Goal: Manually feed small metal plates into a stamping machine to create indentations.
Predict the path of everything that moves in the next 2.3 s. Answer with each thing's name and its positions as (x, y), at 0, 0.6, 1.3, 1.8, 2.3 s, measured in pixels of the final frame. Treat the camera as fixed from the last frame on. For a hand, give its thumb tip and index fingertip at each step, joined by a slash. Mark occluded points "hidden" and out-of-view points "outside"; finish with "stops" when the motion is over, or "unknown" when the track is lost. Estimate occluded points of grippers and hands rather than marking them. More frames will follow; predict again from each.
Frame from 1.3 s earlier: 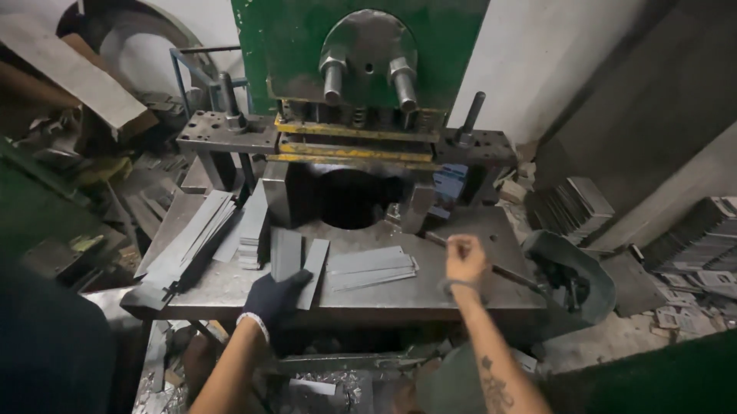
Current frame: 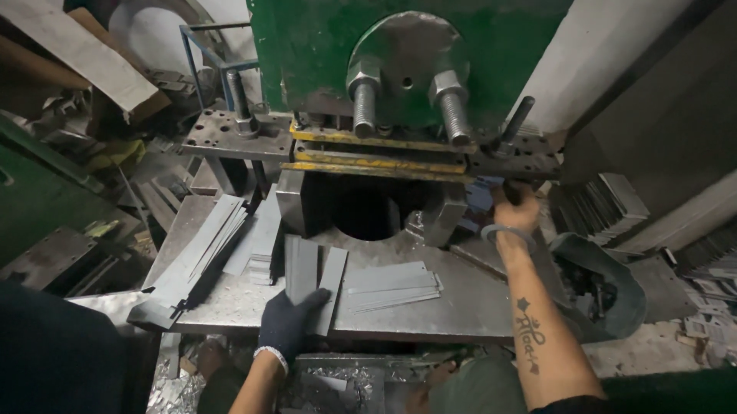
smartphone with bluish screen: (484, 194) (484, 203) (482, 198) (482, 202) (483, 211)
right hand: (496, 187)/(506, 182) (501, 192)/(511, 187) (473, 207)/(510, 192) (475, 205)/(514, 182) (484, 224)/(499, 205)

